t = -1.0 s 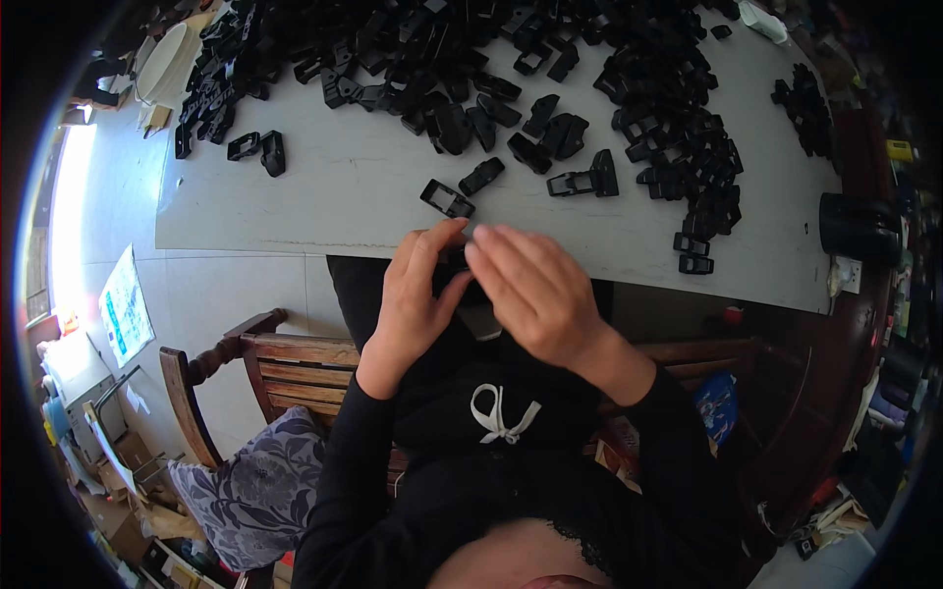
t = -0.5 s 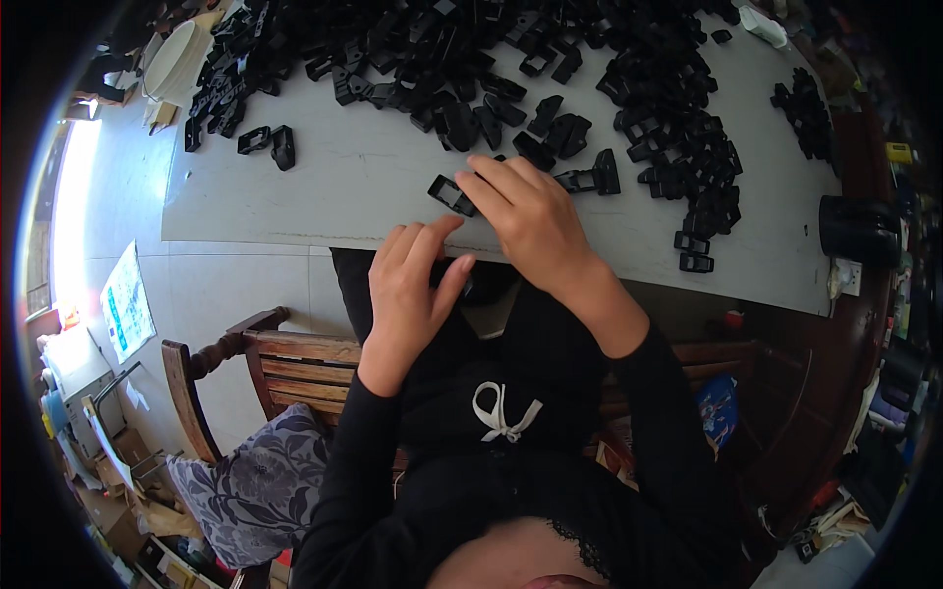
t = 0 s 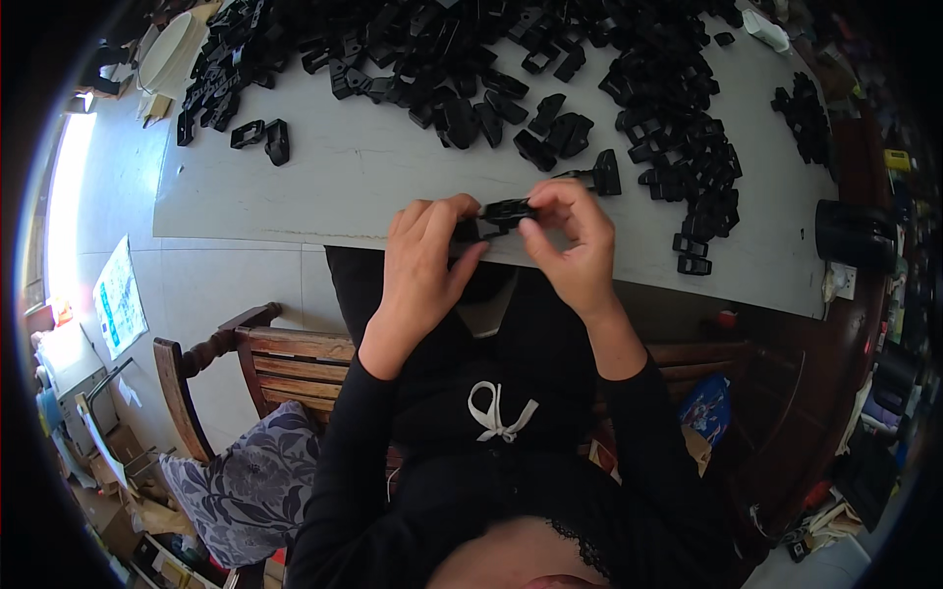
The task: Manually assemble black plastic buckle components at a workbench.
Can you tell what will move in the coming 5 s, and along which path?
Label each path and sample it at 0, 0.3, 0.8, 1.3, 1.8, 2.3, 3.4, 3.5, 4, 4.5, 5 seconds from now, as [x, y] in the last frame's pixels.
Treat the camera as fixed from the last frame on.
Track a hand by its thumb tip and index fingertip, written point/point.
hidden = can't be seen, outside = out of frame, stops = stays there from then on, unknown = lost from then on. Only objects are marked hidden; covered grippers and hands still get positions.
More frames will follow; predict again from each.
black buckle frame: [474, 230] [467, 233] [456, 253] [486, 239] [486, 239] [486, 239] hidden hidden hidden hidden hidden
black buckle lever insert: [508, 212] [479, 229] hidden hidden hidden hidden hidden hidden hidden hidden hidden
black buckle lever insert: [533, 150] [533, 150] [533, 150] [526, 167] [519, 189] [539, 186] [492, 244] [488, 244] hidden hidden hidden
black buckle frame: [460, 124] [460, 124] [460, 124] [448, 134] [465, 128] [485, 192] [485, 192] [485, 192] [485, 192] [485, 192] [475, 205]
black buckle frame: hidden hidden hidden hidden hidden [441, 153] [474, 246] [474, 246] [474, 241] [478, 280] hidden
black buckle lever insert: [488, 124] [488, 124] [488, 124] [488, 124] [488, 124] [488, 124] [488, 124] [488, 124] [488, 124] [477, 121] [543, 154]
left hand: [474, 245]/[474, 208] [468, 248]/[474, 193] [437, 177]/[422, 132] [453, 153]/[435, 113] [457, 144]/[461, 103] [439, 154]/[449, 128] [467, 266]/[487, 226] [470, 263]/[489, 226] [472, 260]/[482, 222] [467, 255]/[477, 211] [475, 212]/[481, 186]
right hand: [522, 225]/[527, 202] [502, 240]/[495, 228] [495, 278]/[473, 244] [529, 180]/[531, 152] [520, 200]/[525, 176] [531, 196]/[541, 174] [512, 258]/[507, 240] [504, 258]/[495, 241] [509, 263]/[491, 239] [489, 149]/[485, 123] [524, 171]/[525, 143]

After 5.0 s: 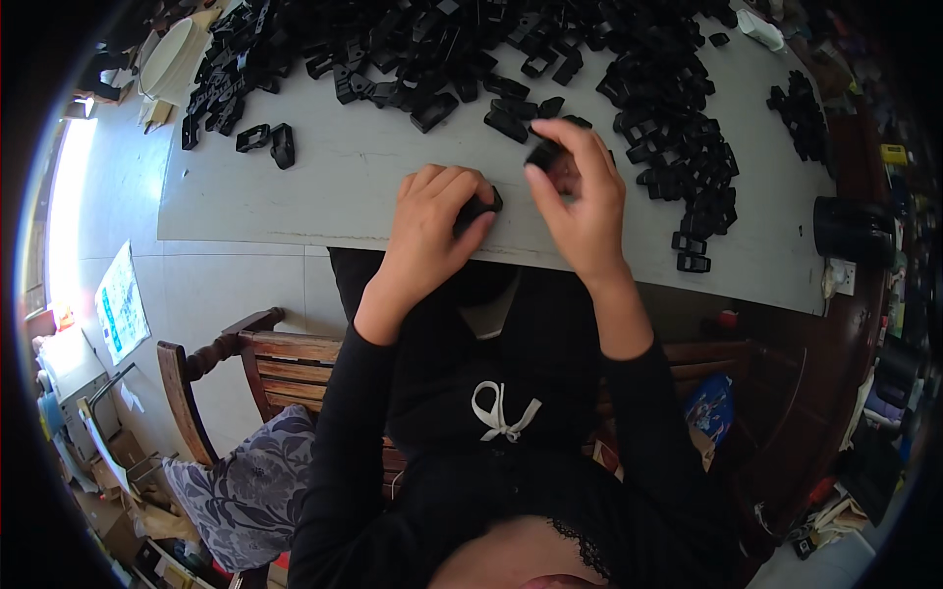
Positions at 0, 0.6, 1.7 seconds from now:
black buckle frame: [479, 205] [500, 214] hidden
black buckle lever insert: [544, 155] [543, 221] hidden
left hand: [478, 213]/[483, 187] [489, 231]/[498, 198] [432, 140]/[434, 107]
right hand: [525, 172]/[526, 145] [541, 233]/[545, 203] [498, 155]/[486, 132]

